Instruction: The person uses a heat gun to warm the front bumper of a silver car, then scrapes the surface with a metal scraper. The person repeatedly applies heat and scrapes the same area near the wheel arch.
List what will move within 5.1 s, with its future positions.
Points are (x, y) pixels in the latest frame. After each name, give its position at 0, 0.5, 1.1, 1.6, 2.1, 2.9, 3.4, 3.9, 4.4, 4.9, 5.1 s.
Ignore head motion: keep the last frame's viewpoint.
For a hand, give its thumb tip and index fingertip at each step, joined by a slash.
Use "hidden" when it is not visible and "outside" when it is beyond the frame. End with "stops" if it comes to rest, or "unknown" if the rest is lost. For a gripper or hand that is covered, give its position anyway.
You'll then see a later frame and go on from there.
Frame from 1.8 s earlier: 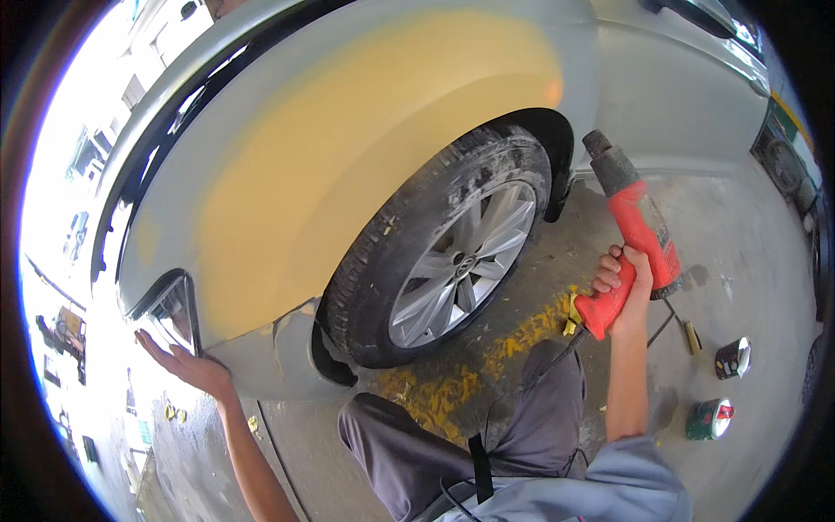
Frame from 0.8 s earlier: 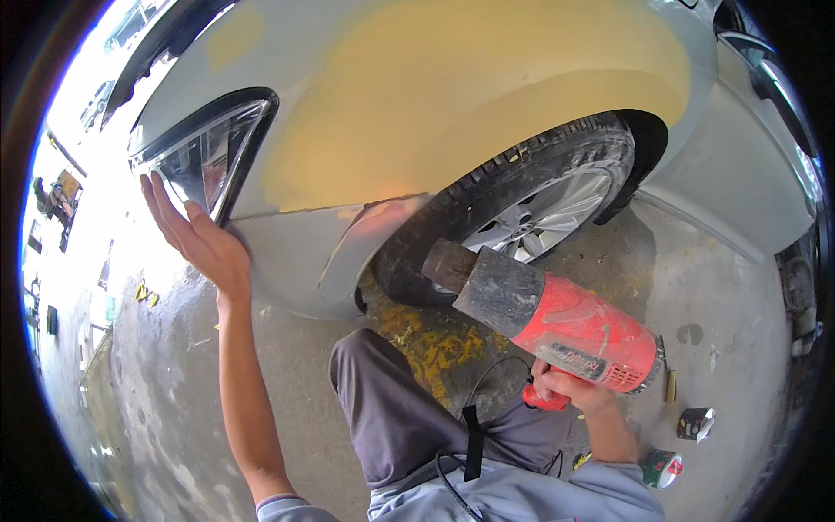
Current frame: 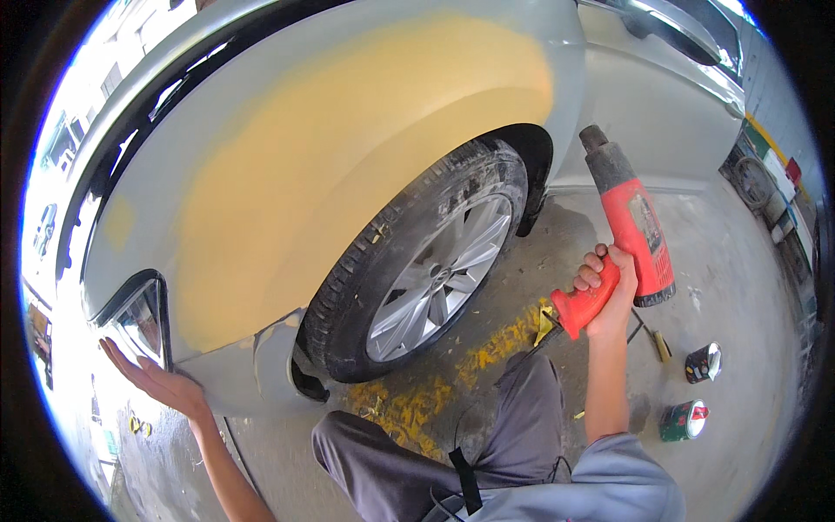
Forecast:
red and grey heat gun: (630, 224) (612, 228) (500, 353) (543, 287) (627, 205) (637, 186) (505, 320) (530, 364) (638, 189) (654, 191) (643, 194)
right hand: (615, 250)/(604, 255) (600, 279)/(588, 284) (508, 415)/(506, 397) (534, 377)/(528, 359) (610, 267)/(599, 268) (620, 244)/(609, 243) (490, 411)/(496, 382) (496, 440)/(499, 410) (616, 272)/(601, 274) (638, 221)/(629, 228) (632, 226)/(623, 232)

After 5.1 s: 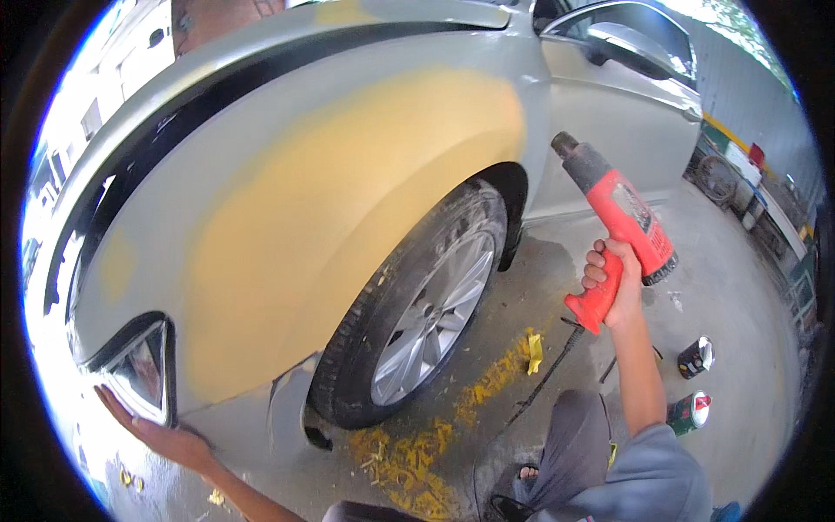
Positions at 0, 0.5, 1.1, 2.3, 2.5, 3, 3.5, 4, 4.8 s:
red and grey heat gun: (618, 213) (544, 307) (598, 255) (598, 262) (557, 320) (596, 262) (551, 324) (589, 261) (556, 305)
right hand: (613, 243)/(605, 250) (561, 378)/(549, 357) (595, 298)/(585, 306) (593, 302)/(584, 309) (551, 378)/(546, 374) (588, 303)/(583, 308) (547, 374)/(538, 371) (584, 290)/(577, 296) (557, 359)/(546, 358)

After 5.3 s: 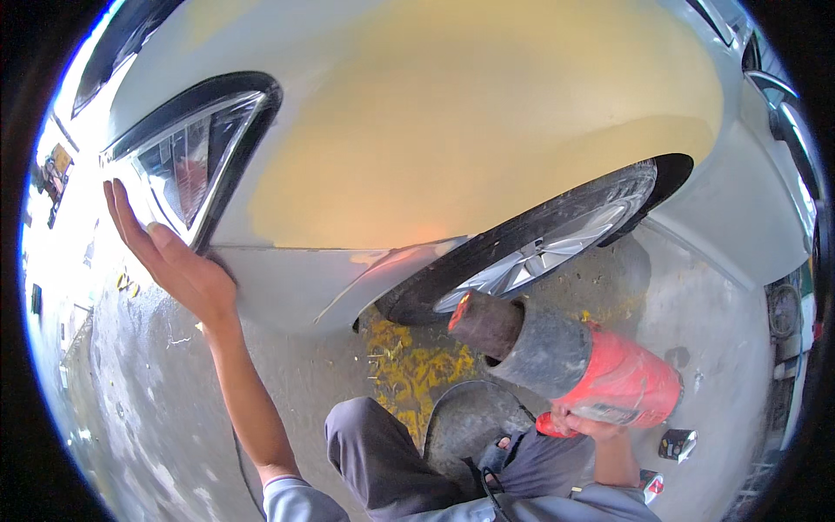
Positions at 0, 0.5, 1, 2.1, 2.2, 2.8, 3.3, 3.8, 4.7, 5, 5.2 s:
red and grey heat gun: (590, 372) (651, 370) (716, 320) (753, 294) (755, 291) (727, 314) (619, 357) (696, 313) (771, 258) (777, 254) (772, 261)
right hand: (567, 420)/(563, 413) (589, 419)/(594, 405) (673, 381)/(668, 367) (725, 319)/(718, 318) (725, 322)/(717, 321) (681, 383)/(679, 366) (600, 402)/(609, 383) (648, 390)/(653, 366) (740, 310)/(734, 297) (751, 290)/(745, 285) (748, 288)/(742, 286)

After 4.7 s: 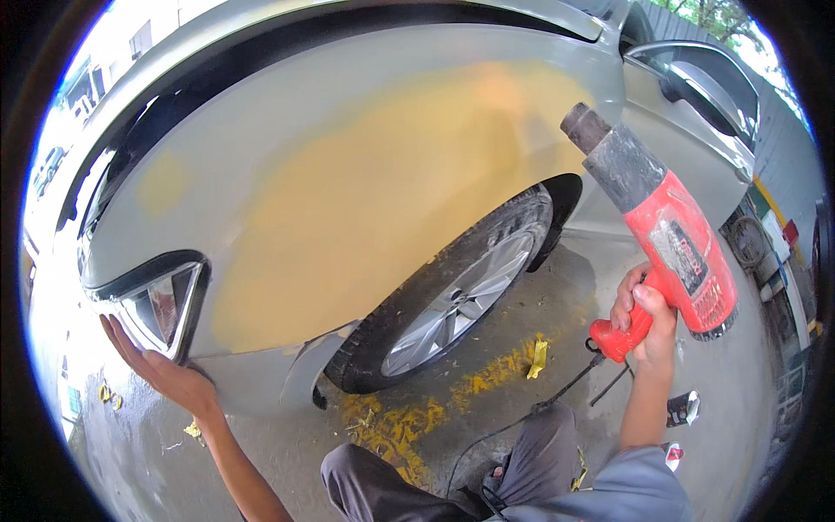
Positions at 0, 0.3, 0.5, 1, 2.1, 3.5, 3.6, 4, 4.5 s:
red and grey heat gun: (663, 228) (678, 218) (679, 224) (666, 249) (549, 366) (636, 281) (618, 295) (522, 387) (623, 290)
right hand: (641, 290)/(635, 280) (657, 263)/(652, 261) (659, 260)/(655, 261) (647, 280)/(643, 281) (549, 406)/(554, 386) (617, 330)/(607, 329) (602, 353)/(592, 347) (530, 415)/(528, 401) (606, 327)/(596, 327)

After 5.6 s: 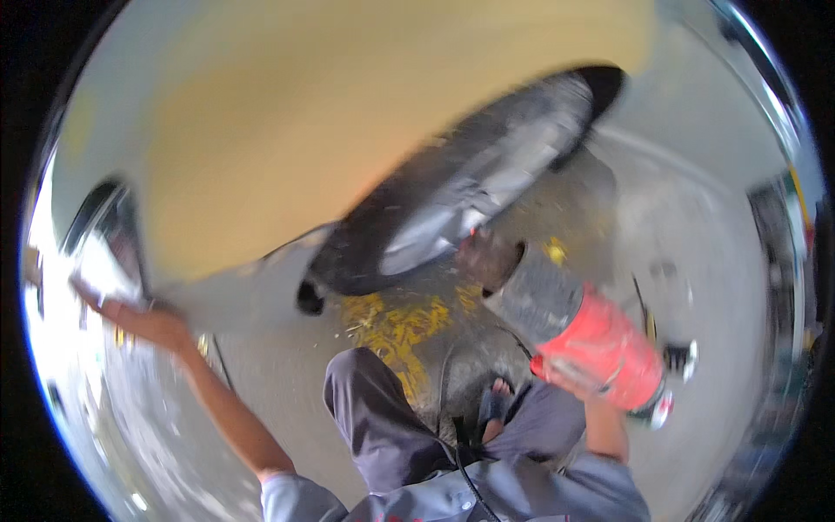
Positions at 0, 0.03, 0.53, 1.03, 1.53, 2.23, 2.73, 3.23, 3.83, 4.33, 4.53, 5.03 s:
red and grey heat gun: (581, 333) (586, 328) (695, 436) (606, 467) (610, 450) hidden hidden (601, 456) stops
left hand: (111, 311)/(77, 293) (110, 318)/(77, 300) (249, 293)/(223, 239) (442, 395)/(451, 365) (421, 422)/(423, 398) (252, 317)/(200, 299) (98, 280)/(50, 238) (98, 279)/(63, 249) (101, 286)/(66, 251) unknown
right hand: (551, 371)/(548, 347) (556, 370)/(553, 347) (678, 438)/(674, 430) (596, 459)/(591, 459) (606, 443)/(599, 440) (634, 395)/(632, 395) (621, 211)/(633, 186) (543, 54)/(570, 59) (515, 35)/(564, 51) (615, 107)/(616, 96) (631, 159)/(619, 125) (691, 194)/(666, 121)

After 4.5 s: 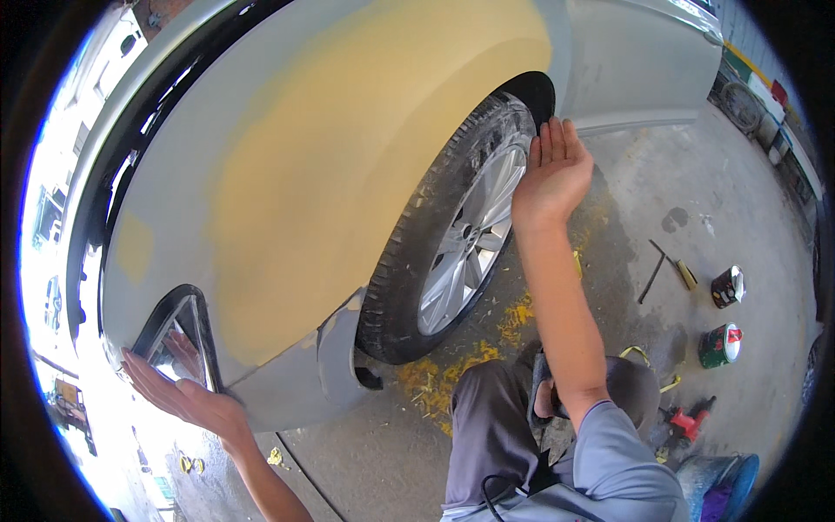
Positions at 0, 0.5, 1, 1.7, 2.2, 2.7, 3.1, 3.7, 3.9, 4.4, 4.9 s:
left hand: (184, 379)/(133, 351) (178, 383)/(134, 356) (328, 184)/(291, 70) (408, 118)/(400, 27) (472, 73)/(477, 9) unknown
right hand: (583, 141)/(564, 119) (635, 140)/(589, 95) (656, 127)/(631, 81) (684, 124)/(664, 79) (695, 134)/(676, 89) (686, 129)/(670, 92) (674, 126)/(657, 88) (657, 118)/(631, 77) (648, 117)/(619, 75) (640, 118)/(606, 73) (646, 116)/(617, 72)

